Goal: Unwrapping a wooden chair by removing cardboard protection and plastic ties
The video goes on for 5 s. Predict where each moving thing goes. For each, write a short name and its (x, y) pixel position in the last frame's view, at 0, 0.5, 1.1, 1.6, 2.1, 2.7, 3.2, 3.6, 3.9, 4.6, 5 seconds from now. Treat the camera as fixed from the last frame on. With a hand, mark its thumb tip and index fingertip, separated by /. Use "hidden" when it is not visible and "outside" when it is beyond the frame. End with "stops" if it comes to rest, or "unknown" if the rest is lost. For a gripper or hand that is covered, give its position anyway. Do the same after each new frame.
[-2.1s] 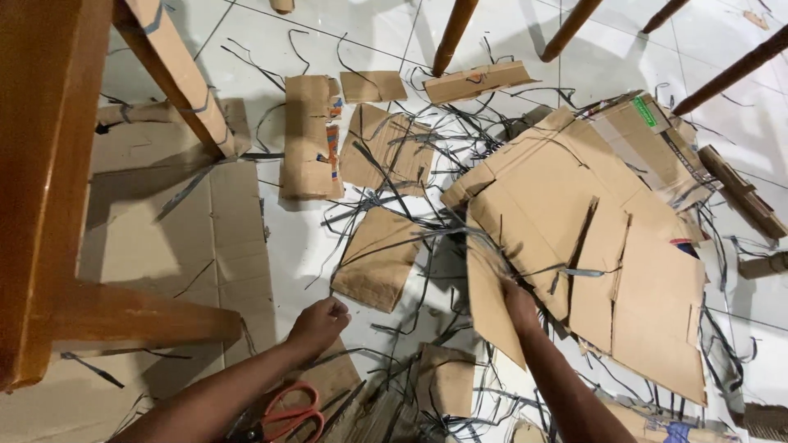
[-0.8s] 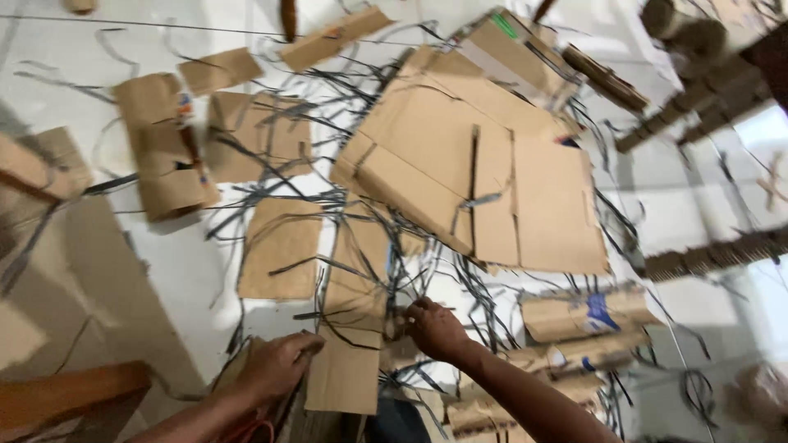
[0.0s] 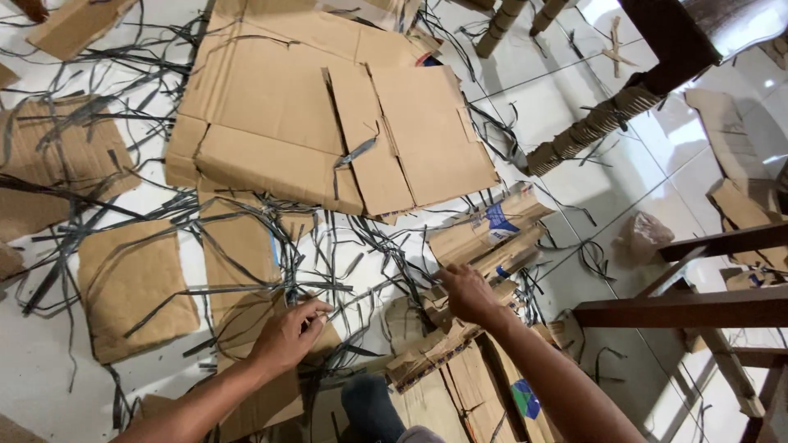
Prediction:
curved cardboard sleeve with blue print: (490, 226) (490, 226) (308, 268) (283, 301) (273, 283) (199, 337) outside outside outside outside outside
left hand: (323, 319)/(331, 312) (299, 325)/(307, 316) (268, 312)/(237, 274) (230, 298)/(227, 292) (177, 325)/(173, 314) (37, 358)/(91, 343) outside outside outside outside outside
right hand: (446, 289)/(430, 279) (454, 287)/(443, 275) (283, 288)/(280, 290) (218, 194)/(219, 169) (199, 242)/(210, 213) (104, 347)/(116, 297) outside outside outside outside outside

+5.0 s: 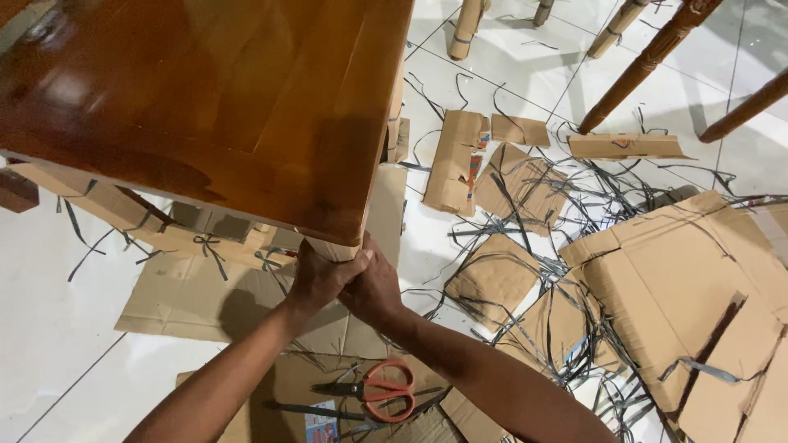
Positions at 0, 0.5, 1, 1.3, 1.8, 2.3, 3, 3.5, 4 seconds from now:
curved cardboard sleeve with blue print: (336, 251) (336, 255) (359, 263) (354, 261) (352, 258) (359, 262) (358, 266) (354, 272) (352, 271)
black plastic tie: hidden hidden hidden (448, 342) (491, 228) (453, 251) (378, 213) (374, 243) (314, 245)
left hand: (374, 252)/(365, 241) (381, 250)/(362, 222) (369, 253)/(342, 221) (371, 257)/(349, 235) (368, 259)/(351, 238) (372, 249)/(356, 235) (327, 236)/(325, 230) (347, 262)/(331, 250) (322, 241)/(312, 225)
right hand: (338, 274)/(351, 234) (335, 278)/(356, 251) (441, 332)/(444, 320) (448, 352)/(454, 348) (504, 238)/(499, 238) (472, 254)/(462, 253) (372, 213)/(369, 209) (344, 259)/(339, 235) (343, 268)/(336, 233)

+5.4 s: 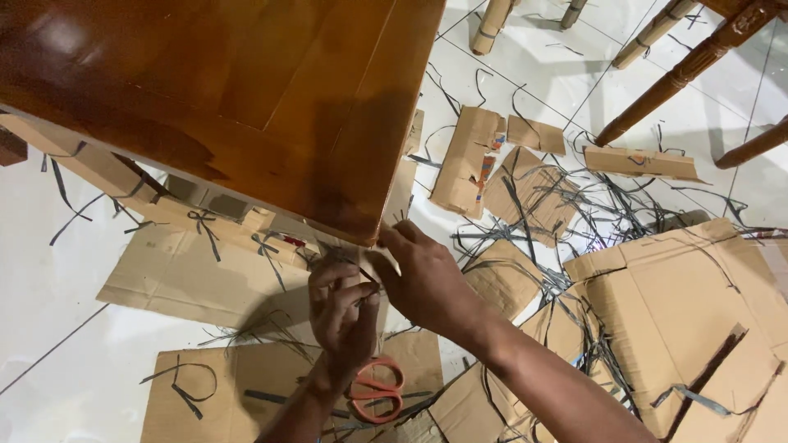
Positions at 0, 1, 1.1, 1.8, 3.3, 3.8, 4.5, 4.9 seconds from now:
black plastic tie: (359, 268) (360, 268) (365, 271) (368, 272) (365, 274) (353, 265) (341, 258) (347, 259)
left hand: (370, 295)/(376, 290) (367, 304)/(353, 297) (349, 299)/(345, 296) (354, 285)/(354, 276) (348, 274)/(353, 286) (344, 273)/(342, 292) (329, 280)/(334, 269) (337, 274)/(349, 268)
right hand: (367, 254)/(367, 236) (367, 271)/(364, 268) (368, 271)/(366, 267) (372, 271)/(379, 260) (399, 296)/(400, 299) (369, 280)/(366, 263) (359, 272)/(362, 273) (363, 264)/(381, 283)

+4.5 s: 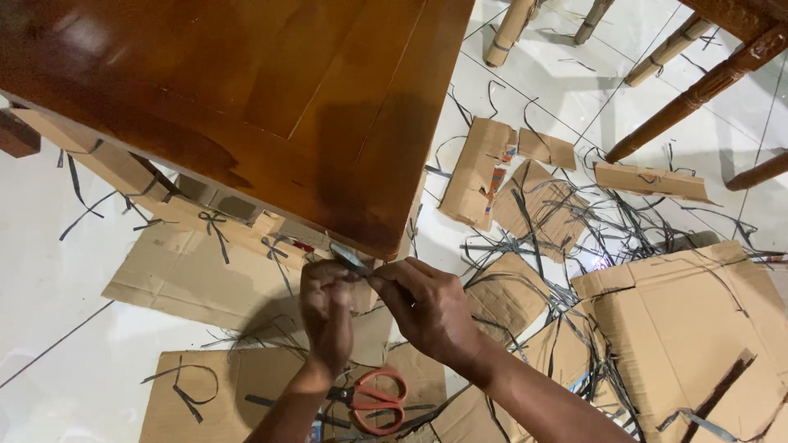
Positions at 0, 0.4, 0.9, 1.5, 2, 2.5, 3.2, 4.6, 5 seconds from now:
black plastic tie: (357, 265) (362, 266) (359, 270) (360, 272) (359, 260) (367, 263) (349, 255) (381, 264) (378, 265)
left hand: (344, 286)/(348, 275) (352, 280)/(364, 275) (364, 283)/(363, 290) (333, 290)/(331, 301) (319, 279)/(343, 279) (310, 251)/(319, 277) (332, 286)/(344, 311) (365, 289)/(361, 296) (358, 287)/(359, 298)
right hand: (376, 280)/(378, 281) (380, 272)/(396, 291) (377, 276)/(384, 284) (390, 207)/(400, 192) (420, 241)/(424, 257) (420, 241)/(428, 281) (385, 193)/(395, 204) (405, 265)/(401, 290) (402, 238)/(403, 248)

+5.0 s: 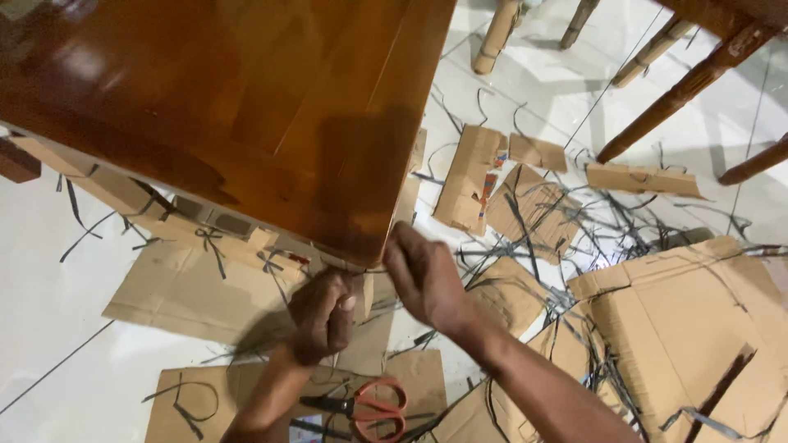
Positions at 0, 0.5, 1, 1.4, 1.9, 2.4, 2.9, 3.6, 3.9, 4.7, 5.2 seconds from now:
black plastic tie: (367, 271) (361, 270) (355, 272) (359, 269) (364, 270) (362, 271) (356, 274) (358, 277) (356, 274) (368, 280) (348, 267)
left hand: (347, 292)/(350, 304) (316, 294)/(339, 311) (319, 308)/(347, 311) (354, 282)/(356, 272) (356, 282)/(359, 274) (356, 281)/(355, 274) (349, 285)/(352, 276) (340, 282)/(346, 277) (330, 280)/(338, 277) (347, 272)/(345, 271) (363, 282)/(305, 243)
right hand: (389, 243)/(391, 253) (372, 282)/(371, 285) (356, 291)/(357, 283) (365, 285)/(363, 278) (374, 278)/(374, 276) (369, 284)/(367, 280) (364, 289)/(360, 287) (371, 282)/(373, 289) (382, 278)/(389, 288) (361, 298)/(374, 321) (388, 291)/(389, 266)

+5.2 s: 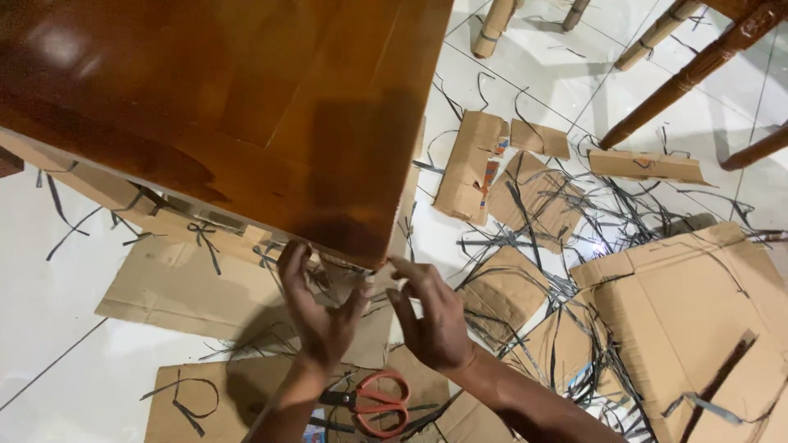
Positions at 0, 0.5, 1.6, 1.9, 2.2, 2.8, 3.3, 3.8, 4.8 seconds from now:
black plastic tie: hidden hidden (489, 377) (479, 352) (464, 353) (423, 341) (335, 296) (335, 289) (377, 283)
left hand: (364, 283)/(303, 243) (374, 272)/(343, 233) (486, 381)/(493, 366) (456, 340)/(451, 357) (430, 343)/(423, 359) (408, 356)/(409, 339) (340, 319)/(336, 305) (340, 291)/(319, 261) (381, 293)/(367, 264)
right hand: (390, 292)/(391, 266) (449, 301)/(441, 295) (496, 381)/(495, 376) (501, 350)/(497, 351) (495, 355)/(498, 367) (444, 345)/(434, 345) (344, 303)/(369, 263) (333, 291)/(368, 255) (380, 285)/(375, 266)

